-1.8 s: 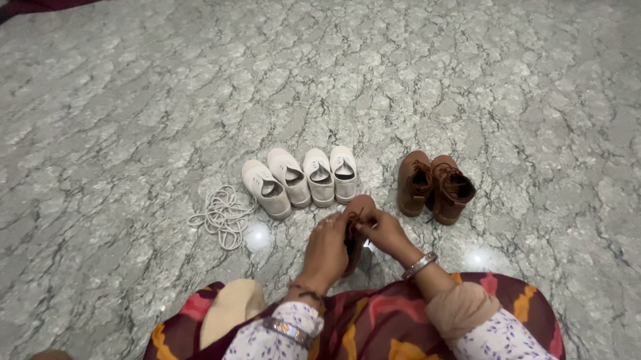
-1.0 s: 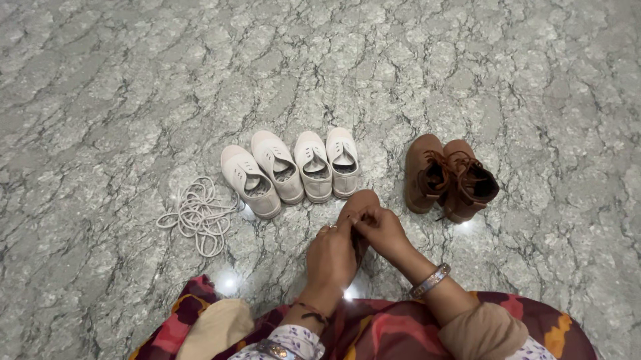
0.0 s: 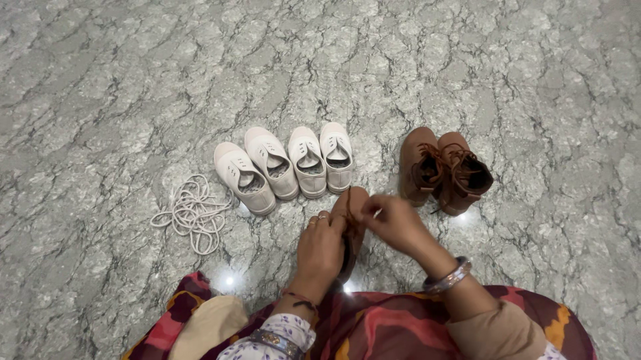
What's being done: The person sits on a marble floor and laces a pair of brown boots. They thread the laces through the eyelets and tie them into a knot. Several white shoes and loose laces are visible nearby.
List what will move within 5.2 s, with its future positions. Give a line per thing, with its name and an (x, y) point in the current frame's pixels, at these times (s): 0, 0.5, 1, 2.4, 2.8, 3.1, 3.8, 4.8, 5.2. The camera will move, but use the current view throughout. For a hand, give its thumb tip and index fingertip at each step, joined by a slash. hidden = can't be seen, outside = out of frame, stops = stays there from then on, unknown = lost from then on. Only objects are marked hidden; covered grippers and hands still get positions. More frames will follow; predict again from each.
brown shoelace: (352, 214) (349, 224) (348, 225) (348, 215) (345, 217) (343, 211) (342, 205) (332, 213) (343, 215)
left hand: (334, 236)/(338, 222) (339, 238)/(334, 218) (333, 233)/(335, 221) (332, 234)/(329, 222) (325, 232)/(325, 229) (329, 233)/(326, 228) (339, 223)/(335, 224) (332, 224)/(330, 224) (323, 227)/(323, 222)
right hand: (361, 220)/(366, 215) (348, 247)/(353, 229) (353, 235)/(353, 229) (362, 200)/(355, 208) (368, 199)/(362, 210) (381, 192)/(356, 182) (350, 228)/(342, 211) (350, 237)/(346, 220) (368, 204)/(359, 205)

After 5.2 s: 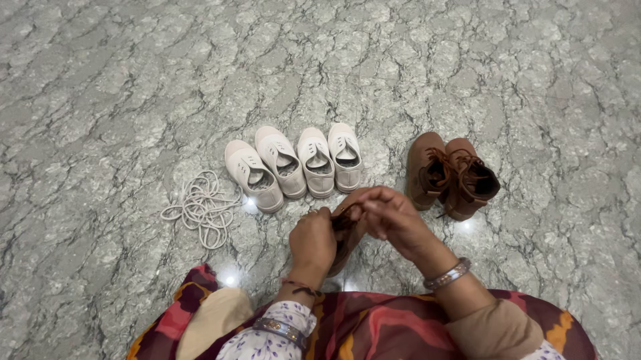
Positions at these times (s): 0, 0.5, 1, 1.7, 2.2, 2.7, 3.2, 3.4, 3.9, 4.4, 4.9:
brown shoelace: (347, 214) (372, 206) (350, 209) (347, 225) (344, 229) (350, 220) (364, 198) (358, 196) (351, 213) (353, 204) (351, 205)
right hand: (371, 204)/(363, 205) (401, 179)/(391, 176) (351, 227)/(350, 221) (351, 224)/(350, 220) (347, 230)/(353, 231) (363, 197)/(358, 218) (421, 175)/(374, 169) (374, 195)/(362, 166) (375, 193)/(372, 178) (352, 227)/(351, 218) (351, 225)/(350, 225)

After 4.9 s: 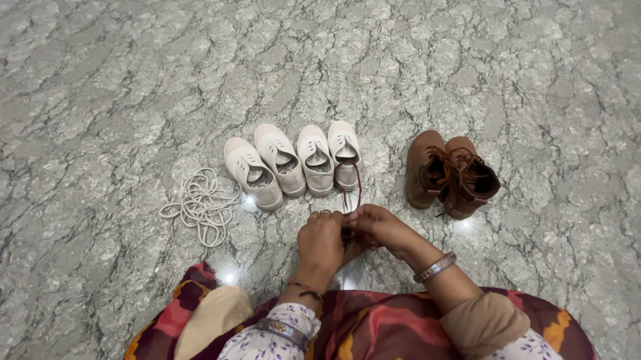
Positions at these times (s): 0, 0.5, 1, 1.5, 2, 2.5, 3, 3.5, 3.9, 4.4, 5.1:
brown boot: (351, 240) (347, 222) (349, 229) (349, 229) (350, 232) (351, 231) (351, 233) (351, 235) (345, 242) stops
brown shoelace: (354, 203) (354, 207) (398, 197) (369, 211) (361, 212) (376, 208) (397, 196) (379, 206) (372, 213) (242, 168) (229, 207)
left hand: (337, 231)/(339, 223) (331, 221)/(335, 208) (332, 228)/(333, 216) (335, 231)/(337, 217) (336, 232)/(338, 221) (335, 229)/(337, 220) (342, 237)/(342, 224) (358, 233)/(339, 193) (366, 218)/(374, 202) (233, 179)/(225, 170) (304, 183)/(289, 167)
right hand: (353, 223)/(353, 223) (378, 191)/(372, 203) (490, 151)/(466, 169) (379, 188)/(375, 191) (366, 236)/(365, 225) (375, 202)/(381, 212) (437, 159)/(445, 182) (381, 188)/(398, 200) (379, 199)/(383, 209) (382, 184)/(375, 185) (401, 180)/(404, 177)

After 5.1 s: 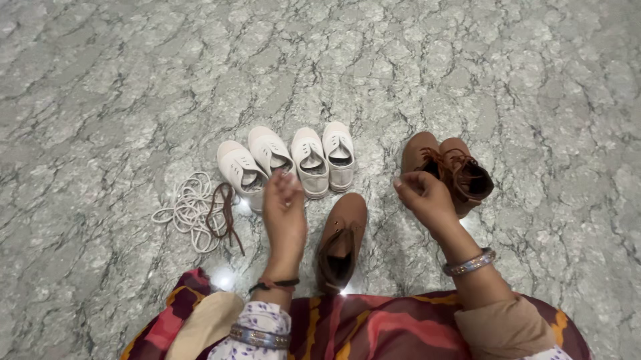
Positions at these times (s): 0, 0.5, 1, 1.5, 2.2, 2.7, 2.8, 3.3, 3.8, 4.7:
brown boot: (342, 241) (346, 241) (333, 230) (308, 231) (311, 226) stops
brown boot: (421, 160) (425, 168) (396, 206) (367, 219) (367, 226) (368, 227) (368, 227) (368, 227) (361, 232) (358, 234)
brown shoelace: (429, 155) (429, 155) (402, 198) (371, 213) (368, 215) (366, 217) (367, 216) (368, 207) (365, 221) (362, 223)
left hand: (300, 186)/(285, 170) (345, 237)/(333, 231) (309, 226)/(310, 227) (340, 214)/(338, 200) (363, 228)/(363, 218) (357, 228)/(362, 218) (357, 228)/(362, 218) (366, 235)/(362, 217) (365, 214)/(359, 208) (318, 197)/(311, 184)
right hand: (396, 182)/(400, 179) (394, 199)/(418, 183) (365, 244)/(365, 233) (358, 281)/(351, 262) (375, 231)/(379, 221) (370, 229)/(375, 230) (369, 221)/(370, 229) (397, 197)/(396, 206) (367, 238)/(364, 223) (389, 202)/(395, 192)

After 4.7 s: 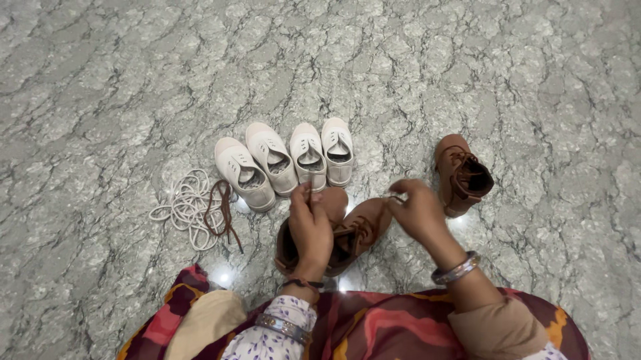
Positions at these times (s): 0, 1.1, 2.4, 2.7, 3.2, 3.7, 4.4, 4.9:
brown shoelace: (359, 224) (360, 230) (354, 223) (352, 220) (336, 219) (339, 221) (356, 198) (341, 209)
left hand: (315, 197)/(308, 184) (349, 250)/(351, 226) (347, 212)/(343, 206) (347, 208)/(345, 207) (321, 195)/(334, 197) (328, 205)/(319, 186) (346, 203)/(352, 214) (327, 201)/(321, 187)
right hand: (386, 201)/(393, 192) (355, 265)/(351, 237) (355, 244)/(361, 230) (353, 237)/(354, 221) (347, 250)/(347, 229) (344, 231)/(345, 229) (365, 208)/(361, 206) (345, 249)/(348, 238)

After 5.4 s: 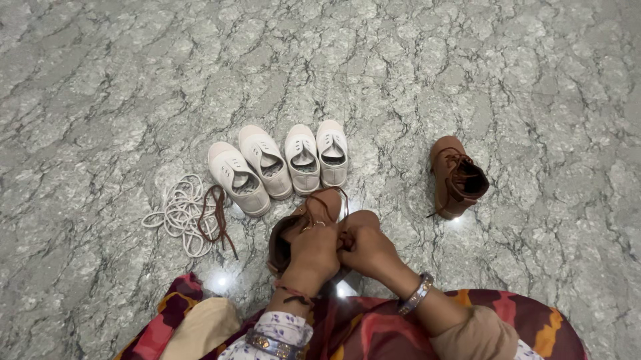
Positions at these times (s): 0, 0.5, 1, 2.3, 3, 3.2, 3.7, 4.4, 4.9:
brown boot: (344, 249) (347, 241) stops
brown shoelace: (340, 222) (342, 225) (353, 216) (351, 217) (367, 209) (358, 219) (351, 216) (348, 227) (358, 230)
left hand: (330, 252)/(334, 240) (325, 237)/(329, 232) (320, 238)/(327, 226) (323, 233)/(325, 221) (328, 238)/(330, 225) (329, 237)/(330, 227) (332, 236)/(330, 232) (335, 235)/(331, 230) (328, 231)/(329, 223)
right hand: (342, 254)/(347, 245) (346, 250)/(349, 242) (379, 199)/(380, 208) (363, 204)/(361, 213) (379, 188)/(376, 167) (357, 221)/(363, 196) (346, 240)/(341, 223) (353, 237)/(357, 229) (360, 213)/(361, 222)

